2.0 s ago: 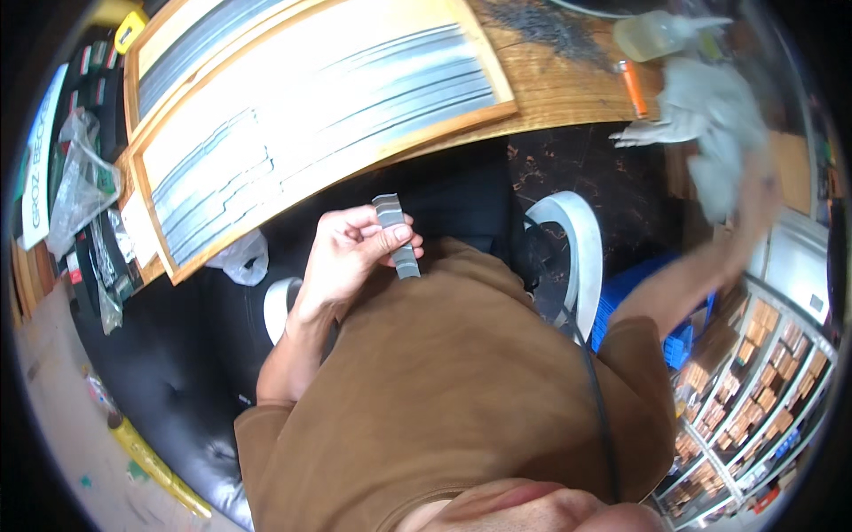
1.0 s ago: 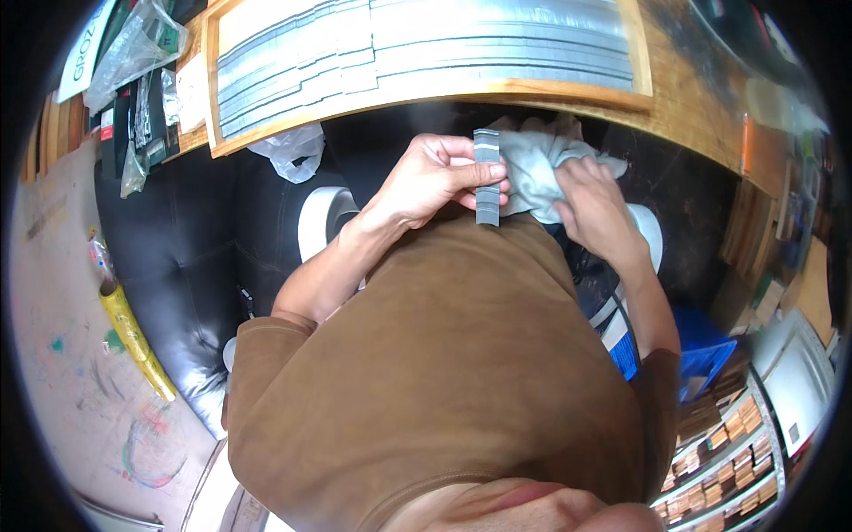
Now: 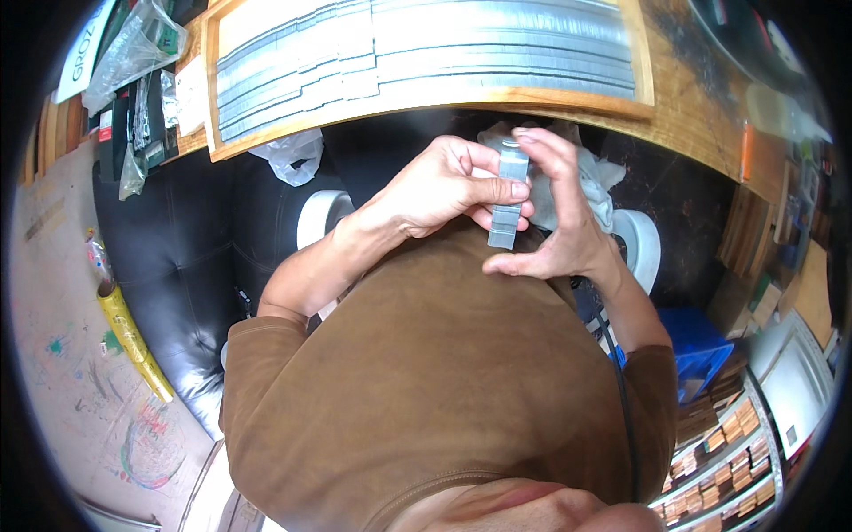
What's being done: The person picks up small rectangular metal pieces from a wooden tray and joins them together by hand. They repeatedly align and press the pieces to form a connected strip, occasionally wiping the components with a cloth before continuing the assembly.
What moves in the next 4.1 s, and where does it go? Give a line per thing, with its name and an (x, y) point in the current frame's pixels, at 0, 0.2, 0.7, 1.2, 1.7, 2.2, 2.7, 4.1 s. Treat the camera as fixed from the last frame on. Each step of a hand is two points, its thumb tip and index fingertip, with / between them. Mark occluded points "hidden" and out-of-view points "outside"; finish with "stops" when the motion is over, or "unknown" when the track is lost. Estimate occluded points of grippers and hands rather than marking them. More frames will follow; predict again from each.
stack of thin metal needles: (509, 196) (504, 170) (503, 201) outside outside outside outside outside
left hand: (522, 185)/(532, 182) (518, 158)/(529, 160) (514, 205)/(518, 202) outside outside outside outside outside
right hand: (491, 247)/(527, 137) (523, 150)/(514, 135) (505, 206)/(508, 177) outside outside outside outside outside

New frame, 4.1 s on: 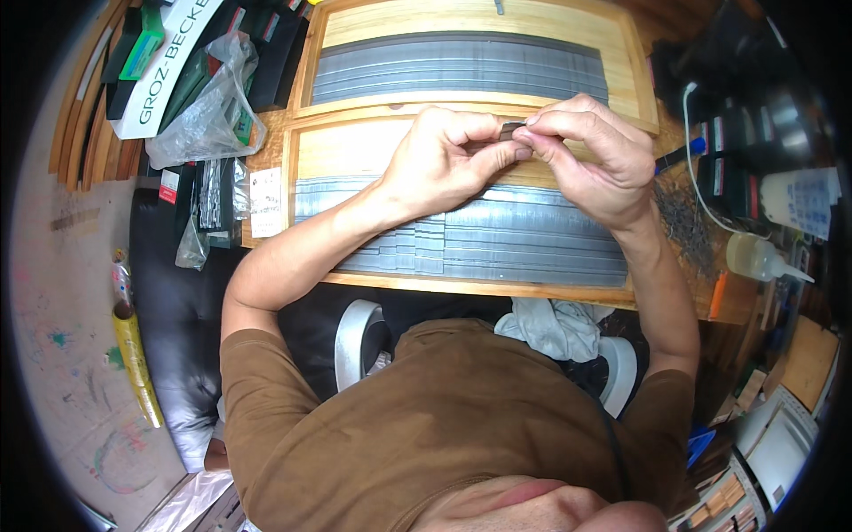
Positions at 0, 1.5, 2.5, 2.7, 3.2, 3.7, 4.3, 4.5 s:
stack of thin metal needles: (513, 132) (509, 150) (514, 149) (515, 148) (509, 150) (510, 149) (517, 144) (515, 143)
left hand: (521, 153)/(517, 154) (519, 171)/(527, 162) (512, 168)/(522, 157) (514, 170)/(525, 157) (521, 175)/(528, 165) stops
right hand: (525, 136)/(530, 124) (515, 157)/(509, 145) (513, 157)/(508, 140) (512, 157)/(507, 140) (513, 158)/(508, 143) (511, 157)/(507, 142) (514, 152)/(515, 136) (513, 153)/(514, 137)

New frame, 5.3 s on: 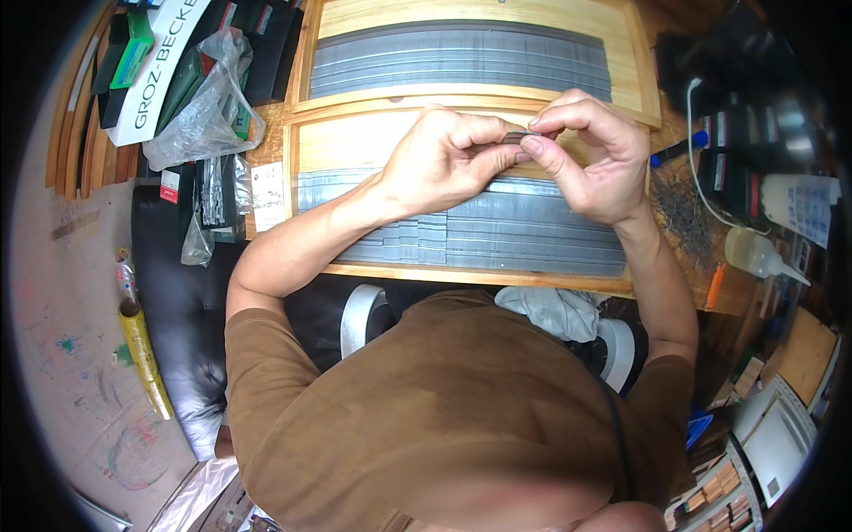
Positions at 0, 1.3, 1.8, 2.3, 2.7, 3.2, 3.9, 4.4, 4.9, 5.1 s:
left hand: (520, 161)/(529, 145) (520, 162)/(529, 143) (520, 160)/(524, 149) (523, 155)/(530, 141) (518, 157)/(521, 148) (521, 157)/(531, 145) (520, 155)/(520, 155) (520, 155)/(520, 160) (521, 155)/(527, 156) (521, 156)/(529, 148)
right hand: (526, 142)/(532, 130) (530, 140)/(539, 134) (535, 133)/(538, 129) (684, 180)/(685, 177) (532, 136)/(529, 124) (515, 143)/(510, 130) stops

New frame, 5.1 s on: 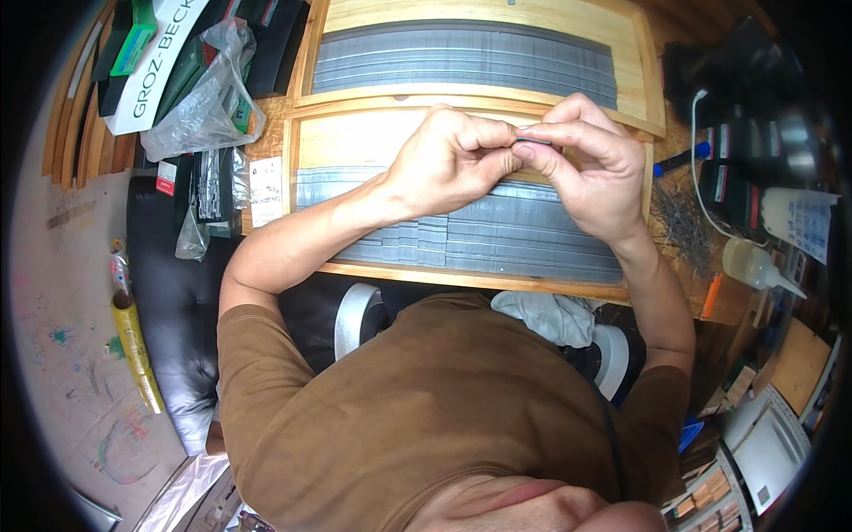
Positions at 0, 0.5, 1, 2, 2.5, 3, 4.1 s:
left hand: (527, 161)/(534, 153) (524, 162)/(531, 153) (521, 165)/(531, 157) (527, 160)/(533, 157) (527, 161)/(536, 150) (532, 159)/(537, 156) (529, 159)/(543, 137)
right hand: (519, 151)/(518, 133) (519, 151)/(519, 136) (518, 155)/(518, 141) (518, 153)/(517, 135) (520, 149)/(523, 135) (525, 145)/(526, 134) (595, 146)/(589, 138)

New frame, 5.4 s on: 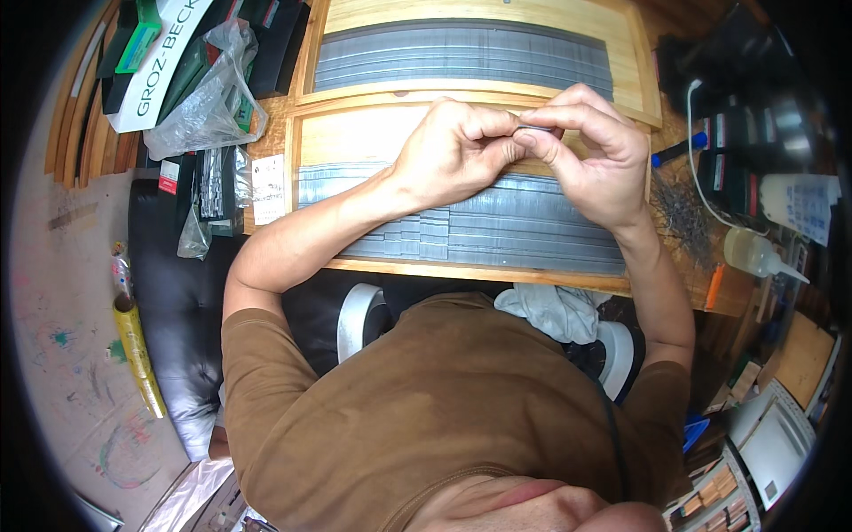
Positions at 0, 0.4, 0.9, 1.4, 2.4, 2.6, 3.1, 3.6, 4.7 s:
stack of thin metal needles: (524, 128) (520, 128) (517, 129) (523, 128) (522, 131) (521, 137) (506, 306) (513, 328) (514, 327)
left hand: (529, 150)/(535, 142) (533, 150)/(539, 143) (529, 150)/(533, 145) (532, 145)/(537, 143) (531, 147)/(520, 159) (527, 152)/(525, 161) (518, 328)/(522, 323) (523, 327)/(521, 330) (526, 324)/(532, 324)
right hand: (522, 136)/(523, 123) (522, 138)/(523, 125) (525, 136)/(525, 124) (523, 136)/(517, 121) (522, 143)/(517, 125) (519, 147)/(519, 134) (544, 334)/(557, 285) (523, 298)/(518, 313) (527, 298)/(514, 296)

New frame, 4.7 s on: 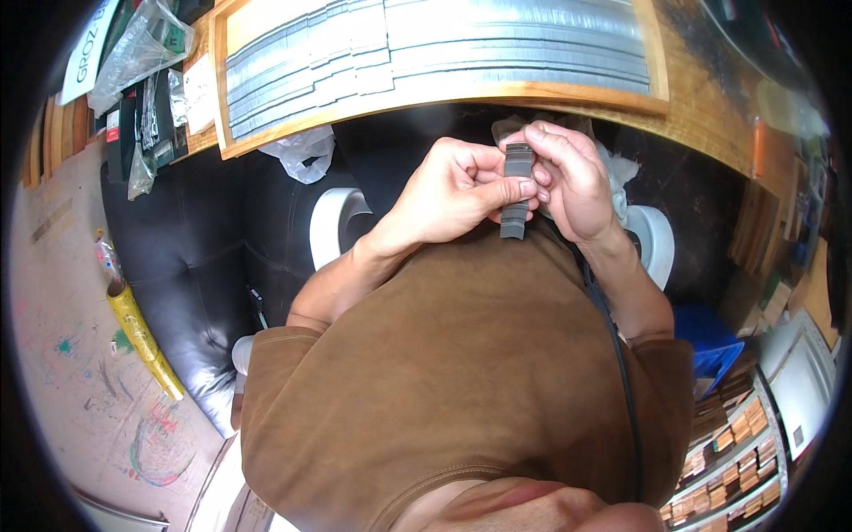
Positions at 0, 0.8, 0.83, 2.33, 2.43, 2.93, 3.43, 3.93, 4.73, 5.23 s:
stack of thin metal needles: (516, 190) (515, 181) (515, 182) (514, 160) (511, 168) (513, 187) (514, 163) (513, 166) (510, 169) (507, 163)
left hand: (532, 183)/(541, 186) (534, 179)/(540, 179) (531, 178)/(541, 176) (531, 147)/(538, 150) (530, 161)/(534, 165) (530, 175)/(537, 175) (531, 147)/(539, 146) (532, 156)/(538, 155) (522, 159)/(534, 158) (523, 151)/(533, 148)
right hand: (526, 146)/(508, 147) (527, 149)/(504, 144) (528, 148)/(504, 143) (519, 123)/(508, 126) (517, 128)/(506, 136) (519, 146)/(504, 139) (519, 125)/(503, 127) (519, 128)/(506, 136) (511, 135)/(498, 134) (515, 128)/(498, 126)

